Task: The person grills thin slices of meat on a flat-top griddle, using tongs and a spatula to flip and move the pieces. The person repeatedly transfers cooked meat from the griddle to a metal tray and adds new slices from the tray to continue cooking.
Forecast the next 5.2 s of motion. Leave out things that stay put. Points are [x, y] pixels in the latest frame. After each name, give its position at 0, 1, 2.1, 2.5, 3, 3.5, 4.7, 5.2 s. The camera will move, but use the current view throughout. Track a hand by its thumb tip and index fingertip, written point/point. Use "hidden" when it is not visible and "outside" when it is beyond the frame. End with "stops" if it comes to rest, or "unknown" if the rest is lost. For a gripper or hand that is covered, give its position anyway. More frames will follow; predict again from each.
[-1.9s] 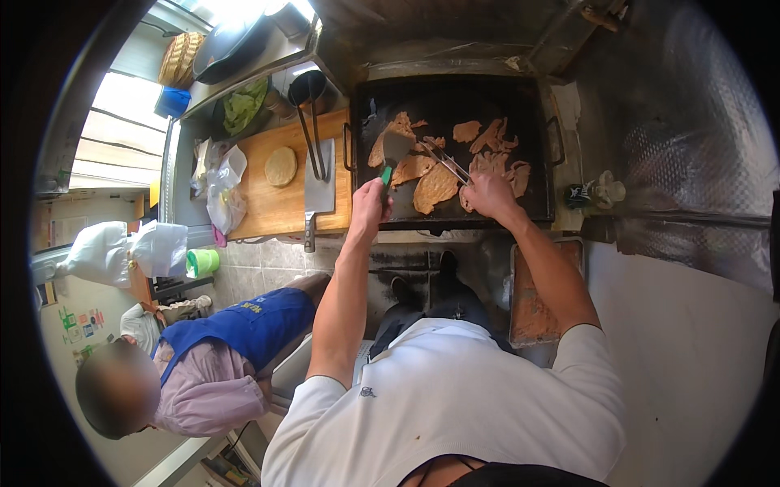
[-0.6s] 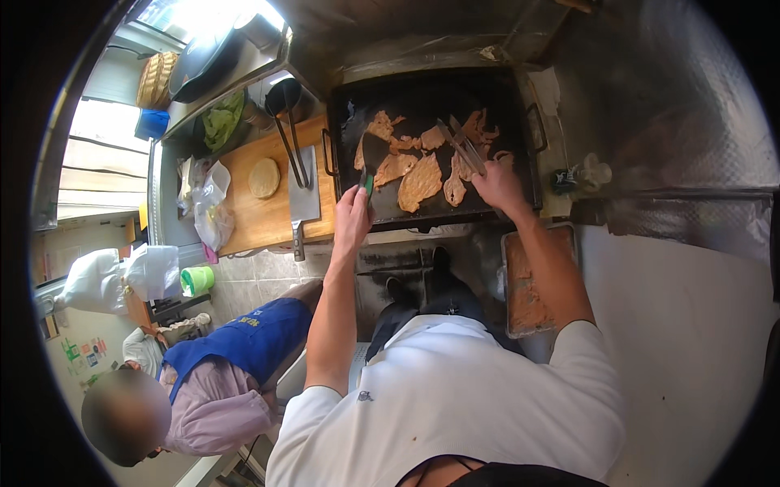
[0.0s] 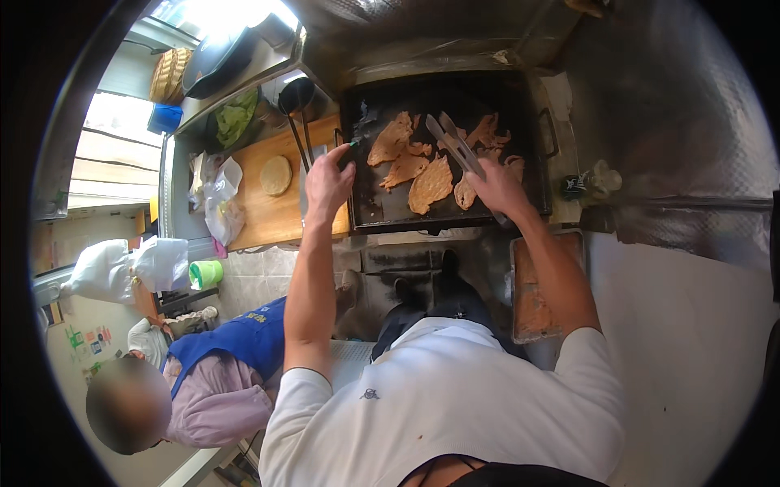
green-handled metal spatula: [362, 134] [362, 173] [421, 183] [442, 187] [460, 174] [451, 171] [394, 168] [415, 148]
silver metal tongs: [457, 146] [432, 146] [504, 173] [511, 185] [554, 192] [543, 173] [516, 215] [562, 228]
large oval meat slice: [430, 185] [430, 185] [437, 171] [423, 171] stops
angular meat slice: [390, 139] [376, 162] [380, 147] stops
oblong meat slice: [514, 167] [514, 167] [514, 167] [514, 167] [509, 178] [495, 172] stops
left hand: [351, 163]/[347, 149] [356, 188]/[351, 171] [421, 166]/[423, 171] [434, 196]/[425, 191] [442, 196]/[439, 197] [440, 189]/[433, 185] [377, 202]/[377, 180] [443, 107]/[437, 94]
right hand: [468, 174]/[473, 175] [448, 162]/[458, 165] [498, 184]/[507, 180] [502, 205]/[511, 202] [527, 214]/[538, 209] [514, 194]/[523, 194] [498, 233]/[511, 226] [515, 259]/[515, 249]

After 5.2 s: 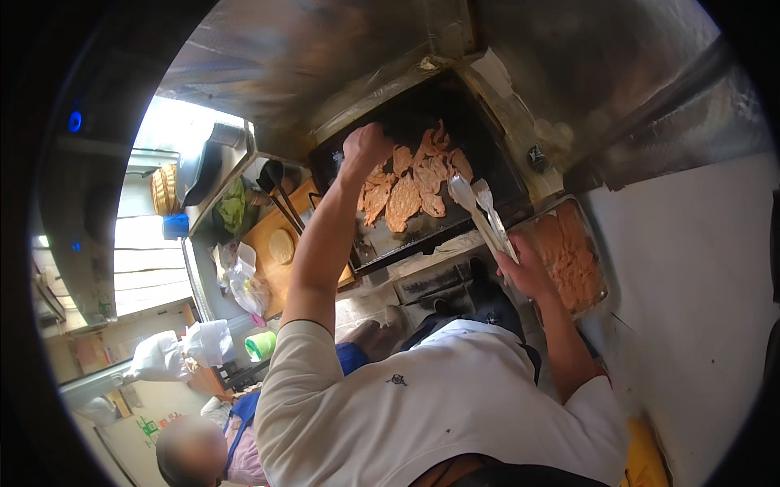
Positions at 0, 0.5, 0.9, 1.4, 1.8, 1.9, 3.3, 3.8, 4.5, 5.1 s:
green-handled metal spatula: [374, 186] [384, 160] [364, 204] [353, 220] [367, 217] [367, 218] [364, 217] [334, 236] [333, 268] [350, 253]
silver metal tongs: [483, 217] [489, 201] [495, 178] [487, 195] [487, 195] [487, 195] [468, 161] [437, 236] [416, 316] [443, 287]
oil bottle with green label: [547, 149] [547, 149] [547, 149] [546, 135] [424, 228] [420, 228] [538, 144] stops
left hand: [386, 139]/[380, 129] [385, 165]/[380, 151] [346, 231]/[356, 232] [340, 249]/[351, 253] [352, 249]/[365, 252] [351, 250]/[365, 253] [357, 246]/[369, 245] [335, 258]/[349, 258] [345, 288]/[357, 282] [353, 277]/[364, 273]
right hand: [498, 254]/[499, 242] [493, 229]/[505, 225] [483, 181]/[508, 175] [527, 140]/[549, 131] [417, 210]/[415, 216] [411, 212]/[410, 217] [489, 189]/[510, 182] [483, 207]/[467, 216] [481, 271]/[468, 267] [488, 251]/[469, 252]

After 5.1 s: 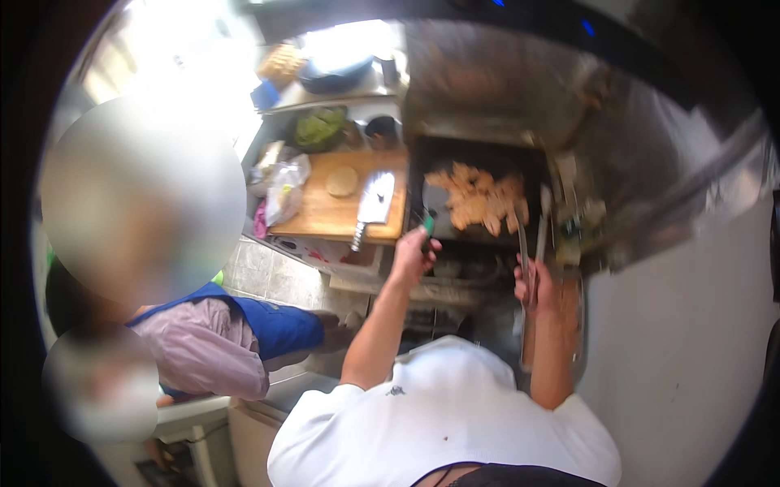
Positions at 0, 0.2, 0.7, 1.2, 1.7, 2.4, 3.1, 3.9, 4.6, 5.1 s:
green-handled metal spatula: [433, 209] [424, 204] [439, 207] [425, 185] [415, 201] [439, 202] [454, 214] [452, 227] [444, 207] [440, 206]
silver metal tongs: [531, 243] [544, 239] [540, 234] [471, 214] [456, 214] [483, 223] [492, 211] [493, 216] [498, 220] [490, 218]
tapered meat slice: [450, 197] [450, 197] [450, 197] [451, 198] [429, 207] [451, 201] [455, 191] [455, 191] [437, 197] [431, 203]
left hand: [422, 228]/[429, 233] [414, 226]/[421, 229] [427, 226]/[426, 213] [415, 194]/[417, 203] [405, 210]/[408, 217] [428, 214]/[429, 215] [445, 219]/[451, 211] [434, 235]/[437, 244] [434, 228]/[432, 223] [422, 232]/[428, 214]
right hand: [538, 259]/[520, 257] [550, 259]/[524, 260] [533, 259]/[522, 266] [466, 244]/[472, 245] [464, 245]/[470, 243] [486, 255]/[494, 257] [497, 241]/[500, 245] [492, 246]/[499, 247] [494, 252]/[500, 257] [489, 249]/[496, 251]

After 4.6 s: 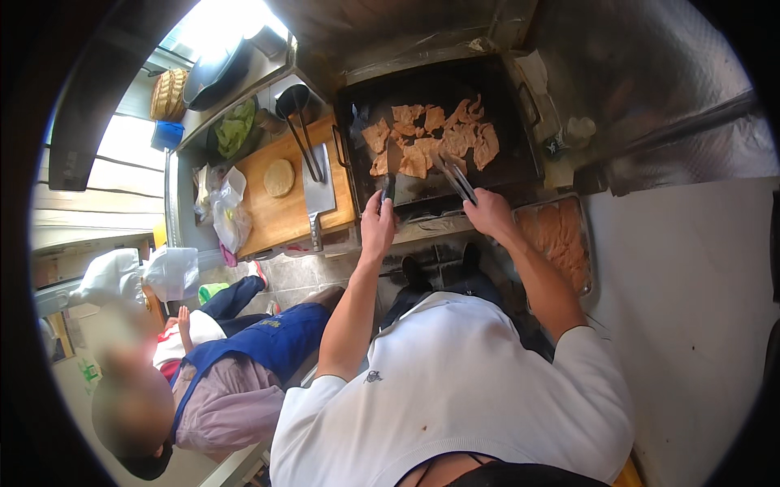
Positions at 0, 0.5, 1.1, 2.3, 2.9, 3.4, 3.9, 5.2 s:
green-handled metal spatula: [392, 169] [387, 169] [398, 158] [395, 162] [432, 148] [426, 106] [410, 118] [348, 179]
silver metal tongs: [456, 178] [444, 179] [451, 148] [455, 165] [490, 159] [492, 150] [498, 153] [422, 188]
tapered meat slice: [379, 162] [401, 169] stops
left hand: [388, 199]/[385, 190] [377, 207]/[376, 184] [389, 185]/[395, 181] [385, 189]/[391, 186] [427, 161]/[430, 168] [417, 114]/[413, 102] [399, 142]/[402, 126] [343, 200]/[353, 199]
right hand: [467, 201]/[476, 204] [459, 200]/[470, 199] [460, 175]/[469, 176] [472, 193]/[482, 191] [494, 180]/[504, 183] [491, 171]/[504, 173] [503, 183]/[513, 188] [441, 211]/[450, 209]

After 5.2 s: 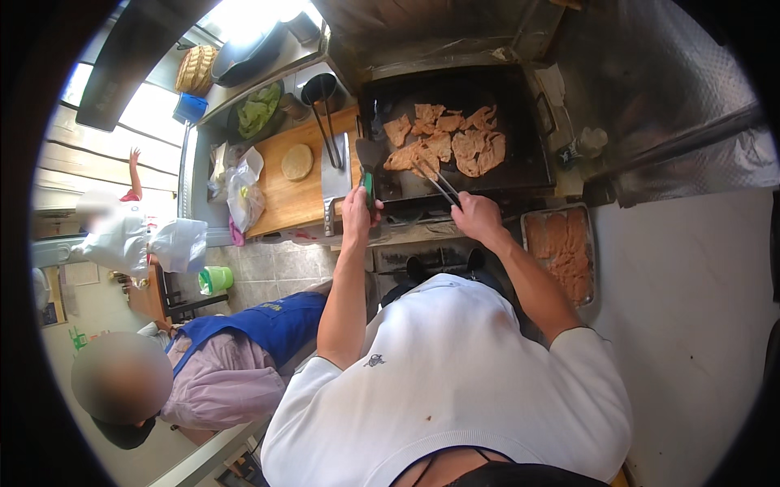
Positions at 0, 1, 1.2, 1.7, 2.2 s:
green-handled metal spatula: [368, 167] [394, 178] [386, 174] [404, 176] [399, 175]
silver metal tongs: [439, 183] [421, 146] [421, 142] [459, 163] [450, 160]
angular meat slice: [397, 130] [397, 130] [396, 129] [426, 148] [426, 148]
left hand: [361, 186]/[372, 187] [387, 199]/[391, 197] [378, 199]/[383, 195] [392, 199]/[396, 196] [389, 199]/[393, 195]
right hand: [456, 207]/[464, 206] [437, 169]/[443, 170] [439, 165]/[444, 166] [474, 185]/[483, 187] [464, 185]/[474, 186]

